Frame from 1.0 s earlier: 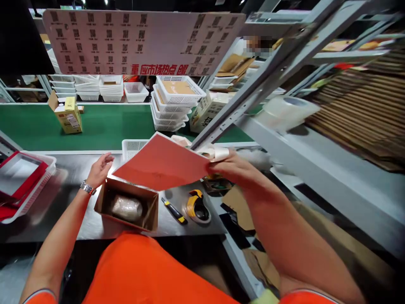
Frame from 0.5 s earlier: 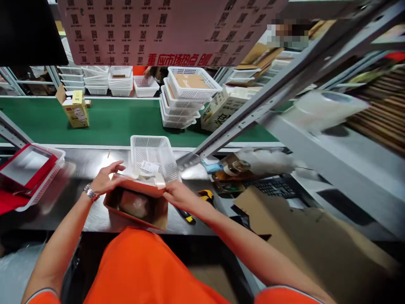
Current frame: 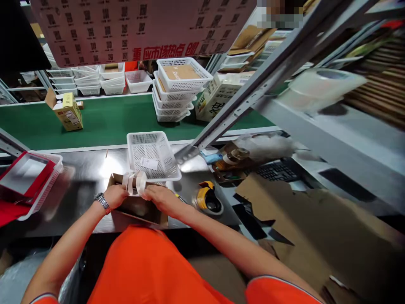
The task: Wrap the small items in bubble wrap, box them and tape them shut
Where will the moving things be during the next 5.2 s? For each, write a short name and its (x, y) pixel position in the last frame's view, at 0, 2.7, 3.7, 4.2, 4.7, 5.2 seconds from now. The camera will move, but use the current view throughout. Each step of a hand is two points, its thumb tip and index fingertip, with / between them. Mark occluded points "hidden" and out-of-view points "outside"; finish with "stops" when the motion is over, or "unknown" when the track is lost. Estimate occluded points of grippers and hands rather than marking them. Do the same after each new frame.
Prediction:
left hand: (125, 196)/(126, 200) (129, 212)/(129, 207) (129, 204)/(109, 180) (124, 193)/(121, 188) (119, 195)/(117, 192) (113, 195)/(111, 194)
right hand: (149, 199)/(141, 198) (131, 215)/(124, 199) (143, 192)/(136, 184) (152, 193)/(154, 187) (156, 196)/(153, 190) (142, 202)/(148, 184)

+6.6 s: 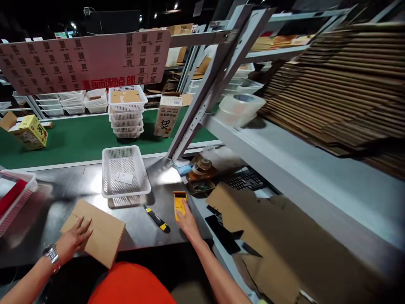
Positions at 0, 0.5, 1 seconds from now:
yellow tape dispenser: (181, 205) (93, 224) (96, 226)
left hand: (75, 247)/(92, 231) (86, 242)/(97, 232) (83, 203)/(88, 214)
right hand: (175, 207)/(176, 198) (93, 215)/(97, 217) (97, 222)/(100, 224)

